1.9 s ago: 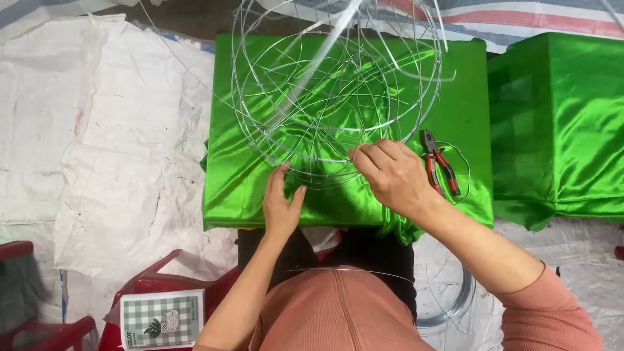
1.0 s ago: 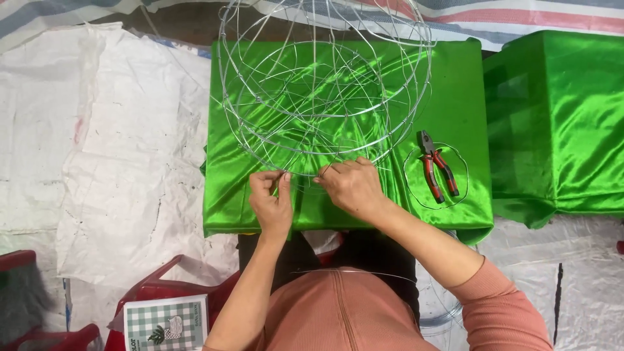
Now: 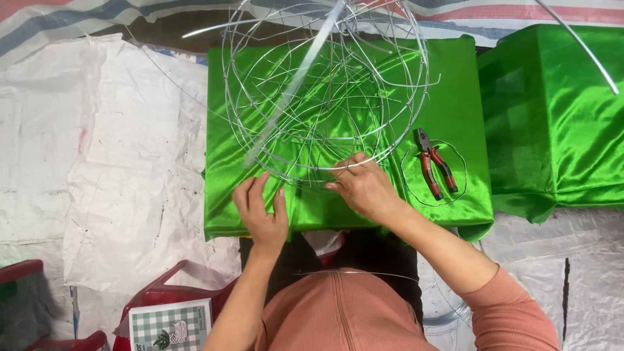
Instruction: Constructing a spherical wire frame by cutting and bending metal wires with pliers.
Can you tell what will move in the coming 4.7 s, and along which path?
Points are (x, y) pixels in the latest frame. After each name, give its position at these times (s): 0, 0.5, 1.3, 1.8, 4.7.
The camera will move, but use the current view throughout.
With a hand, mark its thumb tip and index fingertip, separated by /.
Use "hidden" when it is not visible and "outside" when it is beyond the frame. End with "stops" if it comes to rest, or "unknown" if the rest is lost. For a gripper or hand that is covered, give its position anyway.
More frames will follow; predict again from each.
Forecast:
left hand: (281, 188)/(268, 174) (318, 153)/(315, 136) (337, 134)/(325, 115) (330, 128)/(328, 119) (337, 128)/(336, 123)
right hand: (329, 185)/(331, 175) (377, 136)/(375, 128) (353, 97)/(373, 60) (340, 64)/(346, 42) (346, 52)/(374, 6)

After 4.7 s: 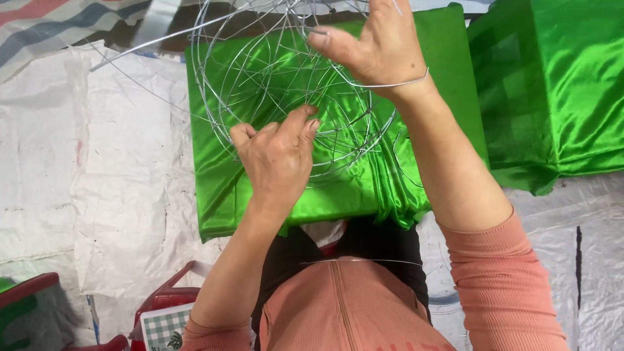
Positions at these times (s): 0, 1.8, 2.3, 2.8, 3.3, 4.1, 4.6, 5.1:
left hand: (315, 120)/(314, 115) (306, 105)/(304, 109) (310, 106)/(309, 108) (307, 110)/(308, 110) (299, 112)/(301, 102) (297, 118)/(294, 105) (236, 155)/(220, 138) (280, 195)/(275, 183)

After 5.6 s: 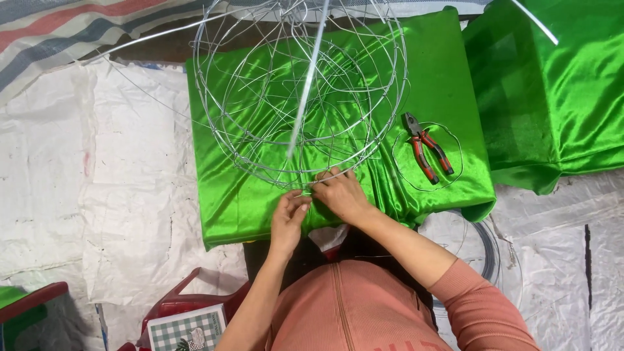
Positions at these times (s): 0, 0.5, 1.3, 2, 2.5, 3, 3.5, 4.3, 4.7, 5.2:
spherical wire frame: (299, 86) (302, 88) (298, 86) (300, 82) (297, 84) (299, 84) (299, 85) (305, 81) stops
red and black pliers: (423, 145) (423, 145) (423, 145) (423, 145) (423, 145) (423, 145) (423, 145) (423, 145) (420, 141) (440, 142)
left hand: (305, 207)/(301, 191) (302, 204)/(305, 194) (325, 197)/(326, 178) (301, 145)/(305, 135) (260, 176)/(268, 169) (272, 183)/(275, 174) (250, 164)/(251, 153) (241, 138)/(248, 133) (265, 138)/(272, 131) (275, 148)/(280, 139)
right hand: (317, 195)/(317, 189) (318, 192)/(322, 190) (327, 160)/(334, 163) (325, 124)/(331, 129) (323, 166)/(322, 165) (301, 166)/(316, 166) (288, 171)/(286, 170) (359, 161)/(348, 161) (418, 156)/(426, 153) (442, 150)/(442, 154)

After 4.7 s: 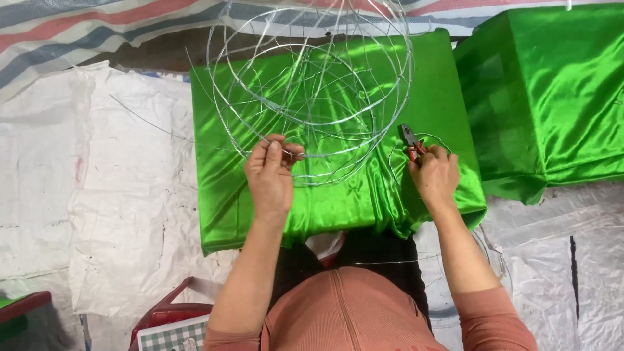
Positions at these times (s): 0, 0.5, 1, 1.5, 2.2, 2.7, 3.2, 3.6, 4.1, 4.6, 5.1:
spherical wire frame: (309, 83) (308, 86) (309, 89) (305, 93) stops
red and black pliers: (415, 151) (434, 153) (372, 182) (340, 166) (335, 166) (336, 167) (335, 165) (370, 180) (359, 173) (332, 166) (381, 163)
left hand: (271, 143)/(277, 136) (280, 153)/(285, 144) (285, 154)/(288, 145) (287, 156)/(288, 152) (286, 156)/(289, 153) (287, 159)/(289, 156) (286, 155)/(288, 152) (286, 153)/(290, 150) (276, 151)/(287, 147) stops
right hand: (413, 166)/(421, 163) (436, 160)/(436, 164) (397, 200)/(387, 187) (357, 179)/(357, 170) (361, 170)/(362, 171) (369, 169)/(367, 179) (368, 166)/(370, 177) (389, 205)/(379, 191) (381, 178)/(374, 175) (361, 166)/(358, 170) (387, 166)/(398, 164)

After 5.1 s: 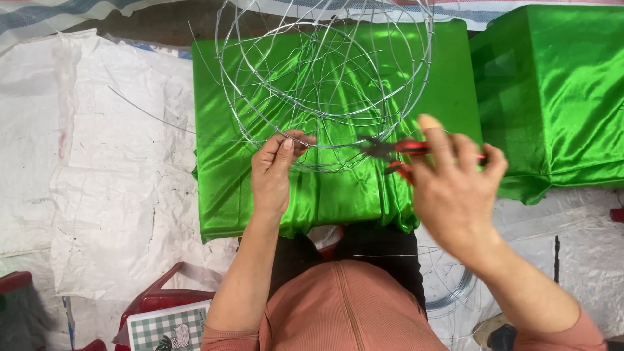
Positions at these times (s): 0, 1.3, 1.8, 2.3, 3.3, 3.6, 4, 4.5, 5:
spherical wire frame: (324, 74) (326, 70) (324, 68) (327, 75) (333, 69) (327, 68) (333, 69) (341, 70) (343, 72)
red and black pliers: (402, 156) (435, 150) stops
left hand: (292, 141)/(302, 135) (306, 84)/(296, 69) (277, 104)/(264, 72) (286, 176)/(282, 159) (300, 162)/(306, 149) (275, 164)/(280, 150) (294, 162)/(297, 154) (300, 165)/(302, 150) (310, 174)/(315, 161)
right hand: (407, 159)/(419, 158) (345, 98)/(339, 112) (330, 103)/(331, 107) (327, 185)/(321, 185) (321, 146)/(313, 146) (320, 145)/(312, 143) (324, 168)/(316, 163) (331, 158)/(324, 155) (329, 158)/(326, 162)

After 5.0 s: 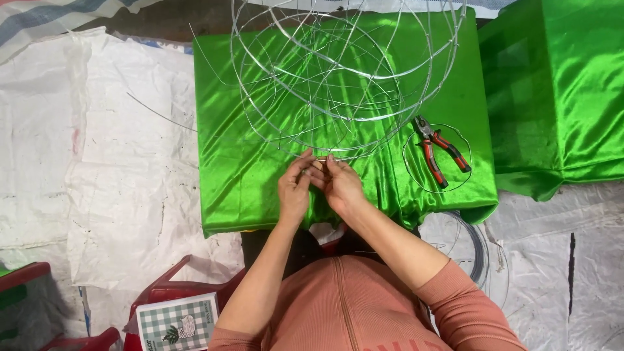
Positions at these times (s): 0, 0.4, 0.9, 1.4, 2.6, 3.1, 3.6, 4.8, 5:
spherical wire frame: (343, 68) (334, 72) (333, 72) (332, 72) (332, 77) stops
red and black pliers: (435, 148) (435, 148) (435, 148) (434, 150) (367, 222) (327, 210) (334, 203) (377, 167) (366, 163)
left hand: (310, 172)/(315, 159) (317, 181)/(320, 166) (321, 171)/(327, 163) (318, 160)/(329, 153) (309, 162)/(320, 157) (319, 156)/(331, 152) (318, 156)/(332, 153) (323, 168)/(330, 166) (325, 168)/(331, 161)
right hand: (331, 155)/(327, 160) (331, 159)/(330, 164) (333, 179)/(332, 183) (437, 150)/(445, 146) (374, 252)/(372, 234) (356, 239)/(334, 218) (356, 226)/(344, 211) (398, 174)/(391, 170) (390, 170)/(382, 162)

